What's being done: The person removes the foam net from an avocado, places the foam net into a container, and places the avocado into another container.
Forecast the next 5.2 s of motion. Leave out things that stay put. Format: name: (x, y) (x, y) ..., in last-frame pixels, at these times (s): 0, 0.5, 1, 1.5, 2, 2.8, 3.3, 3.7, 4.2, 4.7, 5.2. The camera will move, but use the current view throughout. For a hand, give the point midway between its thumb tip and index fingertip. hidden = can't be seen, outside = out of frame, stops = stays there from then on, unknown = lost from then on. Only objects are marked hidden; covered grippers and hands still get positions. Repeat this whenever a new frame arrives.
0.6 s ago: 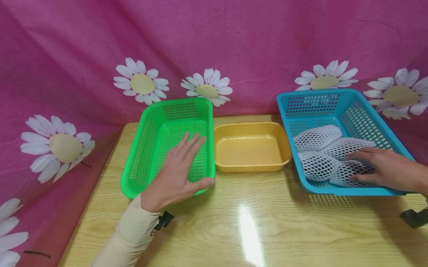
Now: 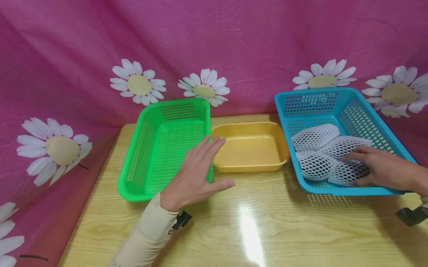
dark green avocado: (359, 172) (359, 172) (357, 172) (357, 172) (358, 172) (361, 157) (370, 152) (380, 143) (384, 136) (370, 135) (370, 129)
white foam net: (353, 172) (353, 172) (350, 172) (350, 172) (351, 172) (352, 157) (360, 152) (369, 143) (371, 136) (359, 135) (357, 129)
left hand: (232, 157) (249, 164) (264, 166) (274, 165) (279, 163) (282, 163) (279, 164) (275, 163) (270, 165) (266, 166) (264, 167)
right hand: (341, 172) (341, 173) (339, 173) (340, 172) (341, 172) (341, 157) (351, 153) (361, 143) (361, 137) (348, 136) (346, 130)

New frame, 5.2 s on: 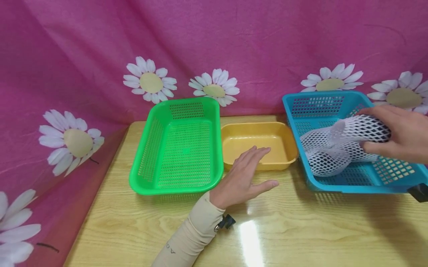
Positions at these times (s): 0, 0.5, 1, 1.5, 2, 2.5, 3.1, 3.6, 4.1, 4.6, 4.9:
dark green avocado: (379, 130) (358, 134) (328, 145) (314, 155) (303, 163) (295, 174) (284, 181) (277, 189) (271, 195) (268, 198) (267, 198)
white foam net: (366, 130) (346, 134) (317, 145) (303, 154) (292, 162) (284, 174) (274, 180) (268, 188) (267, 194) (267, 198) (266, 199)
left hand: (274, 165) (270, 165) (268, 165) (266, 164) (263, 166) (257, 172) (253, 179) (256, 182) (261, 186) (263, 191) (264, 193)
right hand: (355, 132) (336, 137) (307, 146) (294, 156) (285, 161) (275, 170) (267, 175) (262, 183) (260, 187) (259, 190) (259, 193)

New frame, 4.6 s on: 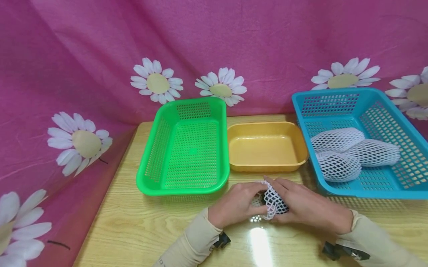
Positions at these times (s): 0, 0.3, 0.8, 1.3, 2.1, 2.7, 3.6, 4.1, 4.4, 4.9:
dark green avocado: (276, 201) (275, 201) (274, 201) (275, 202) (276, 203) (275, 203) (270, 202) (270, 203) (267, 203) (265, 204)
left hand: (271, 194) (272, 196) (270, 194) (269, 195) (269, 197) (268, 197) (270, 197) (269, 199) (267, 200) (268, 203)
right hand: (267, 193) (267, 195) (267, 199) (270, 198) (274, 200) (277, 199) (278, 198) (277, 198) stops

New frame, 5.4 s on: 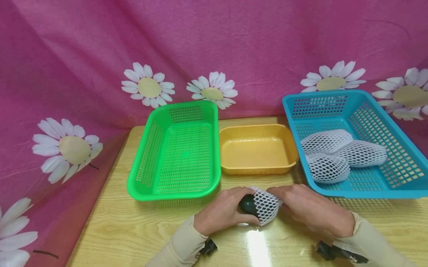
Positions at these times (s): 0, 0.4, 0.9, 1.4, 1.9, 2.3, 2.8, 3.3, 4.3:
right hand: (270, 199) (276, 199) (267, 199) (262, 198) (263, 192) (268, 193) (270, 195) (276, 193) (281, 190)

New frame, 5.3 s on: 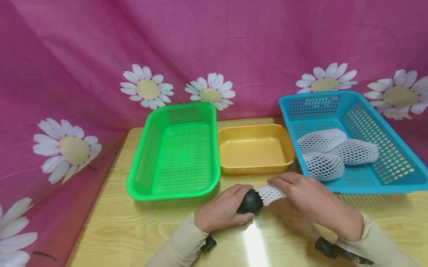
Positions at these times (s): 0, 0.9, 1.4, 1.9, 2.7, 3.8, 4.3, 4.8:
white foam net: (274, 193) (256, 169) (247, 149) (240, 141) (235, 133) (230, 138) (232, 141) (232, 143)
right hand: (277, 183) (265, 163) (258, 149) (252, 139) (247, 132) (242, 137) (243, 140) (243, 146)

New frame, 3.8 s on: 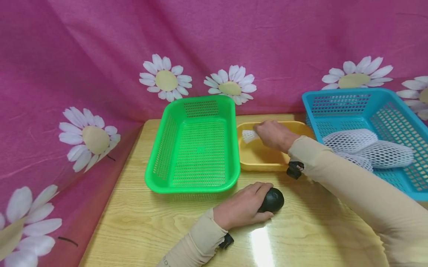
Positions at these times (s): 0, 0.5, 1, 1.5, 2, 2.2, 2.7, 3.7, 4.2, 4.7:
white foam net: (253, 135) (254, 138) (255, 140) (255, 142) (255, 143) (264, 145) stops
right hand: (261, 134) (261, 137) (261, 143) (260, 145) (258, 146) (258, 148) (257, 146) (265, 144) (267, 153) (266, 167)

